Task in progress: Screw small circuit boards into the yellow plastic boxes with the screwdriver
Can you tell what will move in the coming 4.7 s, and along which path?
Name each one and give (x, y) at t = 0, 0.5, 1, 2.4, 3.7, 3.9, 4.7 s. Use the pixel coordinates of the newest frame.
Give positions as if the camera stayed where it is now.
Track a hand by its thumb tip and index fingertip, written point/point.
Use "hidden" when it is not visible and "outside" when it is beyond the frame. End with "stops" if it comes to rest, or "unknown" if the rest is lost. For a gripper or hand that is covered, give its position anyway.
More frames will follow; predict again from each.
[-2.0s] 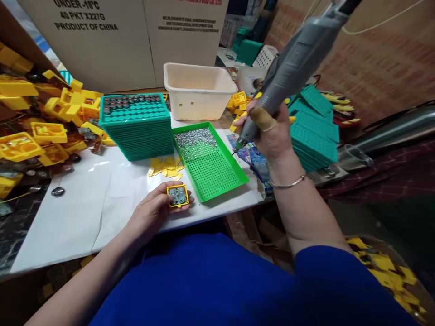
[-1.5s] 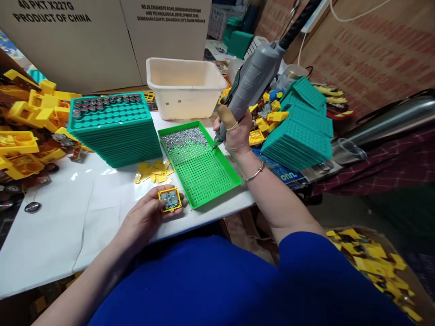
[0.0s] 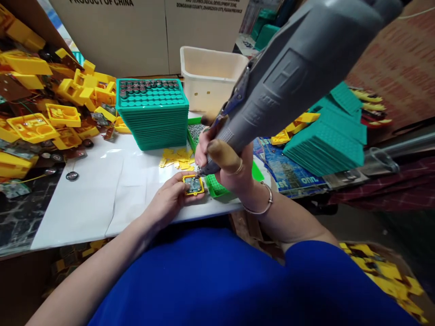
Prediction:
gray electric screwdriver: (266, 85) (251, 88) (352, 79) (310, 47) stops
yellow plastic box: (193, 186) (194, 187) (162, 191) (150, 192) (147, 188) (151, 189) (147, 200)
left hand: (193, 186)/(196, 175) (195, 187)/(197, 176) (168, 183)/(167, 183) (164, 203)/(152, 181) (159, 194)/(149, 177) unknown

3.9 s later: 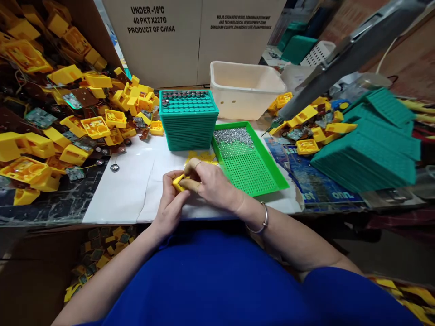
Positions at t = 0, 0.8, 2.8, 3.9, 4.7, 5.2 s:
gray electric screwdriver: (343, 63) (343, 63) (408, 86) (272, 86) hidden hidden
yellow plastic box: (179, 183) (176, 191) (210, 188) (212, 183) (211, 183) (193, 191)
right hand: (182, 181)/(185, 176) (187, 158)/(186, 163) (366, 126)/(343, 114) (238, 105)/(235, 116) unknown

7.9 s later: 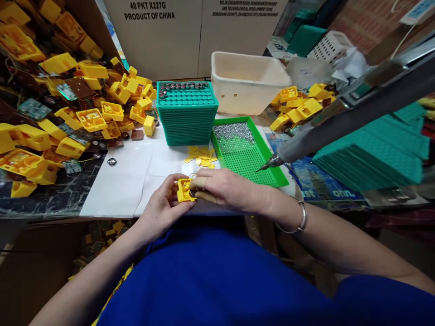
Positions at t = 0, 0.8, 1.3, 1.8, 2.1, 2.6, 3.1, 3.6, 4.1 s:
gray electric screwdriver: (357, 113) (357, 113) (357, 113) (357, 113) (357, 113) (357, 113) (357, 113) (357, 113) (375, 120)
yellow plastic box: (186, 190) (178, 188) (179, 217) (178, 209) (182, 193) (181, 184) (182, 186) (187, 191) (195, 185)
small circuit board with wired speaker: (194, 177) (190, 164) (184, 188) (193, 190) (203, 182) (186, 210) (183, 196) (184, 188) (195, 185)
left hand: (198, 203)/(190, 182) (182, 192)/(182, 176) (178, 223)/(195, 208) (182, 215)/(193, 200) (190, 194)/(188, 180) (186, 187)/(185, 173) (186, 191)/(190, 177) (189, 192)/(195, 178) (194, 187)/(199, 175)
right hand: (193, 195)/(191, 194) (201, 188)/(186, 182) (199, 197)/(186, 197) (193, 198)/(184, 193) (191, 187)/(185, 179) (193, 207)/(182, 203) (187, 197)/(183, 191) (186, 189)/(185, 184) (388, 124)/(356, 123)

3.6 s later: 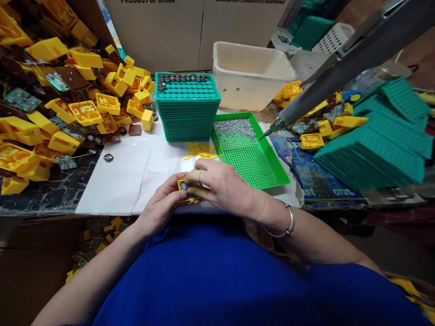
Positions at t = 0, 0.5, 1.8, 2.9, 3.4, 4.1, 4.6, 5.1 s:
gray electric screwdriver: (347, 71) (391, 116) (311, 66) (335, 77) (311, 72) (393, 39) stops
yellow plastic box: (186, 189) (195, 183) (213, 176) (213, 176) (214, 177) (188, 177) (184, 180) (180, 181)
small circuit board with wired speaker: (184, 187) (195, 183) (213, 176) (213, 176) (214, 177) hidden hidden hidden
left hand: (189, 191)/(195, 176) (194, 185)/(198, 172) (214, 177)/(216, 166) (214, 177)/(217, 167) (216, 177)/(217, 166) (193, 170)/(195, 168) (185, 175)/(186, 170) (179, 175)/(183, 170)
right hand: (186, 187)/(184, 182) (406, 121)/(367, 120) (265, 84)/(247, 104) (261, 127)/(242, 127) (243, 115)/(229, 127) (170, 83)/(160, 91) (167, 80)/(155, 79) (168, 79)/(158, 82)

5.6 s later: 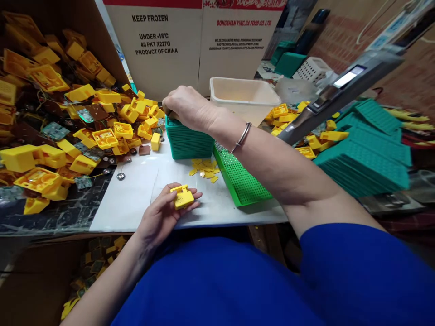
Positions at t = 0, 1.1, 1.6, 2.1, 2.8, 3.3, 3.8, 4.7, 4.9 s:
small yellow battery cover: hidden hidden hidden hidden hidden (192, 172) (190, 178) (196, 196) (197, 201)
left hand: (180, 192)/(182, 187) (197, 198)/(186, 181) (192, 189)/(188, 186) (192, 189)/(188, 185) (191, 196)/(180, 183) (178, 193)/(177, 188) (180, 191)/(179, 186) (188, 195)/(189, 189) (190, 197)/(194, 195)
right hand: (173, 111)/(170, 120) (188, 189)/(191, 187) (174, 110)/(169, 110) (175, 110)/(169, 110) (183, 186)/(184, 188) (195, 169)/(194, 173) (189, 178)/(187, 179) (195, 199)/(201, 195) (197, 205)/(199, 210)

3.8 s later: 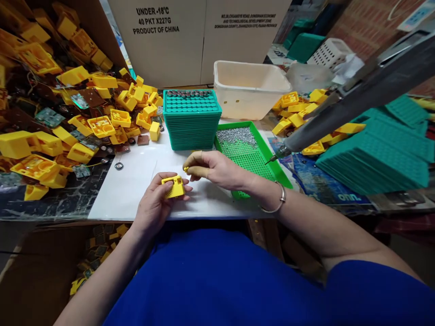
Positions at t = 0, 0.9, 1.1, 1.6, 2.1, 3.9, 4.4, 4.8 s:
yellow plastic box: (173, 187) (181, 191) (183, 195) (192, 190) (206, 194) (214, 181) (215, 181) (211, 188)
small yellow battery cover: (186, 169) (192, 188) (193, 193) (193, 186) (207, 190) (213, 175) (213, 176) (209, 182)
left hand: (176, 183)/(175, 177) (183, 187)/(185, 181) (186, 189)/(190, 187) (197, 194)/(199, 183) (207, 197)/(211, 186) (218, 179)/(216, 172) (220, 179)/(217, 173) (215, 183)/(214, 181)
right hand: (185, 170)/(183, 171) (191, 192)/(198, 187) (192, 198)/(195, 202) (194, 189)/(195, 181) (211, 191)/(213, 174) unknown

